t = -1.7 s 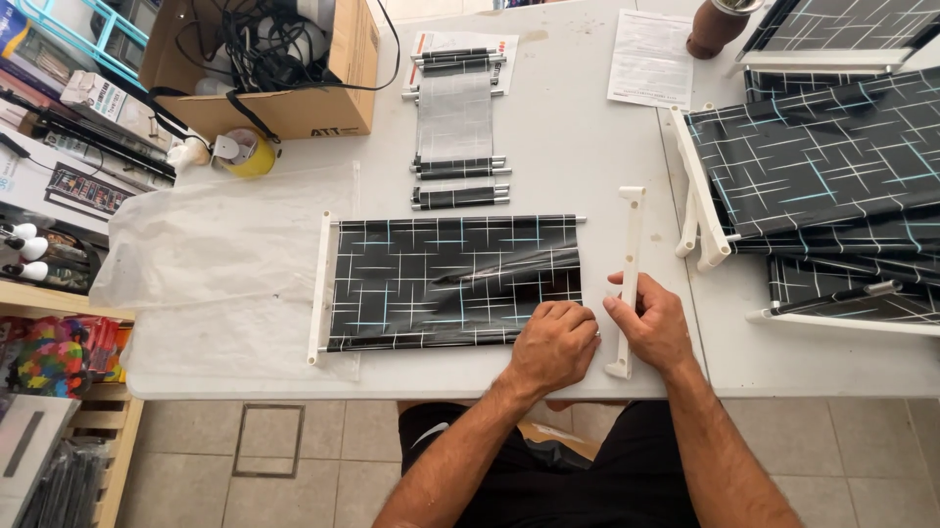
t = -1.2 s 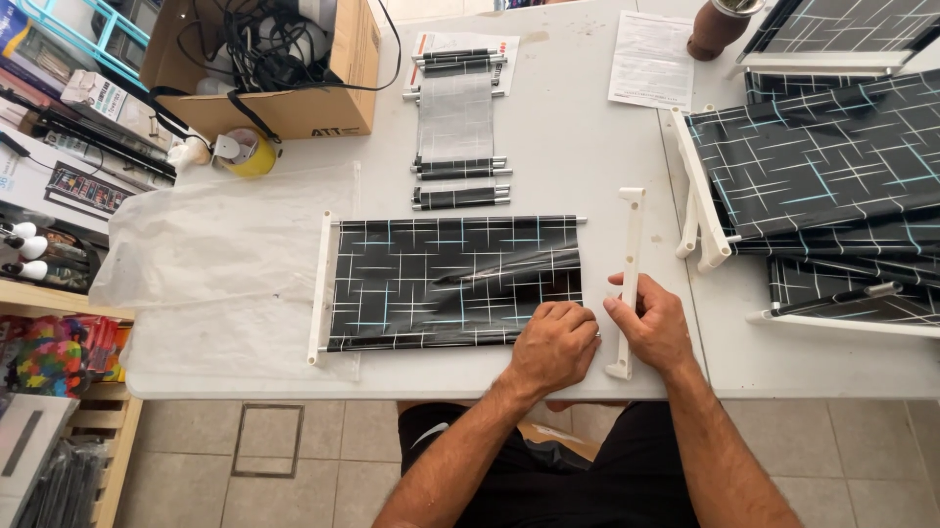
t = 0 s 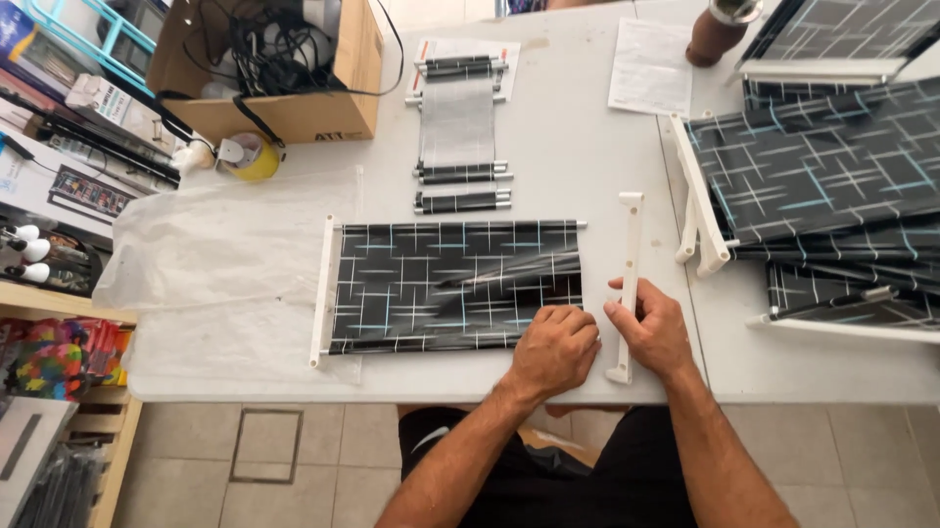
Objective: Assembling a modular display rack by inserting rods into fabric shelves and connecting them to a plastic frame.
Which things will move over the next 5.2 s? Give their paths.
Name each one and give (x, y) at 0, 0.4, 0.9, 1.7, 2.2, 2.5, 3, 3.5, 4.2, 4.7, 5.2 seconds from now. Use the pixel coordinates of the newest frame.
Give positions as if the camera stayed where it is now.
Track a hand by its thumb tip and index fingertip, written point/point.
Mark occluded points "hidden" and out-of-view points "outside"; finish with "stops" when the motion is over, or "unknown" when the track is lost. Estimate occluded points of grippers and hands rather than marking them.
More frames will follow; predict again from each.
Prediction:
white plastic side bracket: (630, 287) (630, 284) (629, 285) (652, 281) (633, 286) (621, 268) (632, 278) (633, 271) (621, 278) (619, 294) (611, 295)
left hand: (598, 339)/(593, 337) (597, 336)/(592, 334) (597, 337)/(592, 335) (595, 340)/(590, 336) (594, 342)/(589, 339) (588, 309)/(585, 308) (553, 229)/(554, 219) (554, 234)/(554, 223) (563, 226)/(557, 222) stops
right hand: (611, 303)/(612, 288) (610, 301)/(612, 284) (610, 302)/(613, 286) (627, 293)/(642, 255) (623, 282)/(633, 239) (618, 255)/(625, 210) (628, 243)/(624, 209) (631, 241)/(630, 207) (614, 237)/(616, 201) (601, 253)/(597, 209) (597, 258)/(597, 212)

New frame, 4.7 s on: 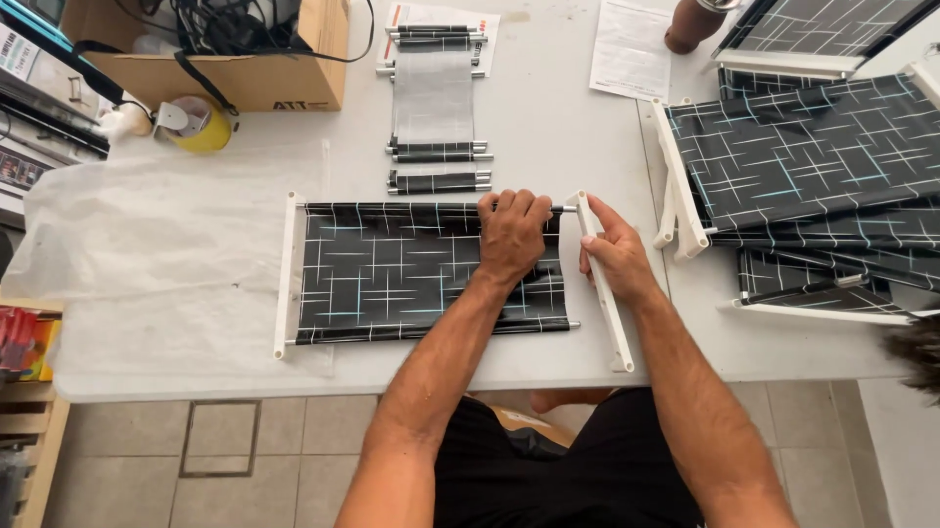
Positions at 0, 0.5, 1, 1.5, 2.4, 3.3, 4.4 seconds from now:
white plastic side bracket: (604, 282) (596, 282) (580, 283) (579, 280) (577, 275) (583, 259) (587, 251)
left hand: (548, 209)/(543, 213) (548, 209)/(544, 212) (548, 206)/(545, 213) (547, 206)/(546, 208) (563, 327)/(562, 330) (563, 326)/(573, 330) (580, 315)/(585, 323)
right hand: (587, 240)/(583, 194) (584, 245)/(584, 198) (573, 248)/(584, 198) (568, 254)/(584, 195) (583, 377)/(594, 317) (586, 352)/(595, 303) (597, 340)/(606, 297)

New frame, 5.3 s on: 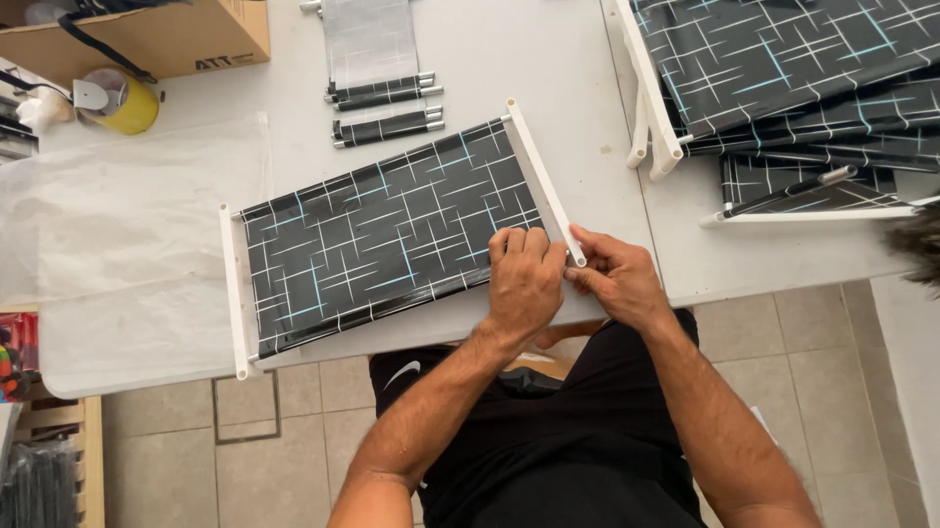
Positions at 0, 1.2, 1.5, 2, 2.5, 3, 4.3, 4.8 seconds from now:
black patterned fabric shelf with rods: (389, 238) (379, 248) (379, 246) (393, 254) (394, 256) (397, 259) (420, 252) (427, 251)
white plastic side bracket: (545, 183) (539, 185) (537, 183) (536, 178) (538, 183) (537, 183) (564, 197) (575, 208)
left hand: (551, 256)/(554, 262) (535, 252)/(534, 259) (541, 250)/(544, 259) (550, 256)/(547, 266) (554, 259)/(548, 267) (564, 260)/(552, 264) (572, 288)/(565, 270) (291, 334)/(269, 324)
right hand: (570, 273)/(575, 228) (566, 269)/(578, 219) (566, 267)/(575, 220) (568, 266)/(573, 236) (568, 265)/(574, 233) (566, 263)/(573, 231) (584, 250)/(583, 224) (582, 257)/(585, 218)

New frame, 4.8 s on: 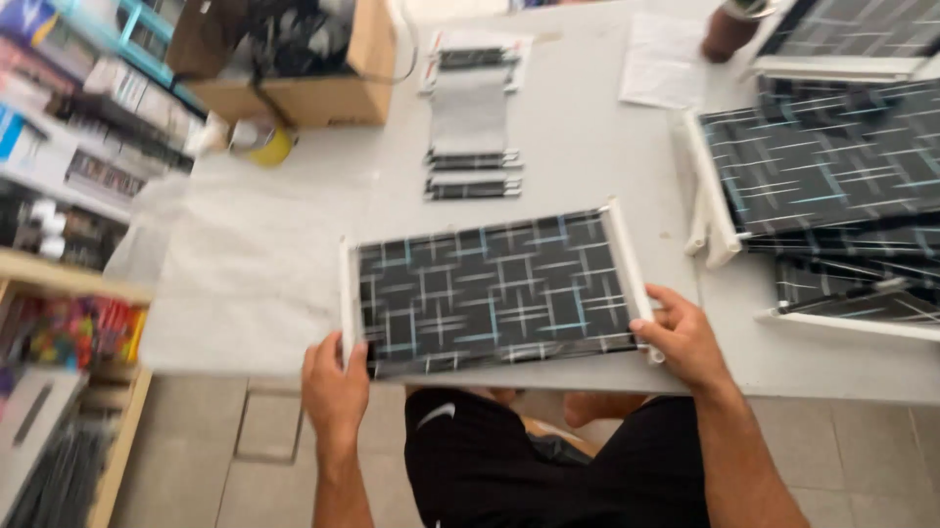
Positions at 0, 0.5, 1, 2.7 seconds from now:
black patterned fabric shelf with rods: (492, 293) (539, 274) (535, 270) (574, 361)
white plastic side bracket: (633, 279) (711, 260) (707, 252) (736, 344)
left hand: (359, 345)/(341, 333) (350, 323)/(358, 296) (348, 314)/(364, 284) (397, 289)/(407, 270)
right hand: (634, 324)/(641, 289) (711, 285)/(693, 283) (695, 281)/(684, 273) (707, 270)/(685, 272)

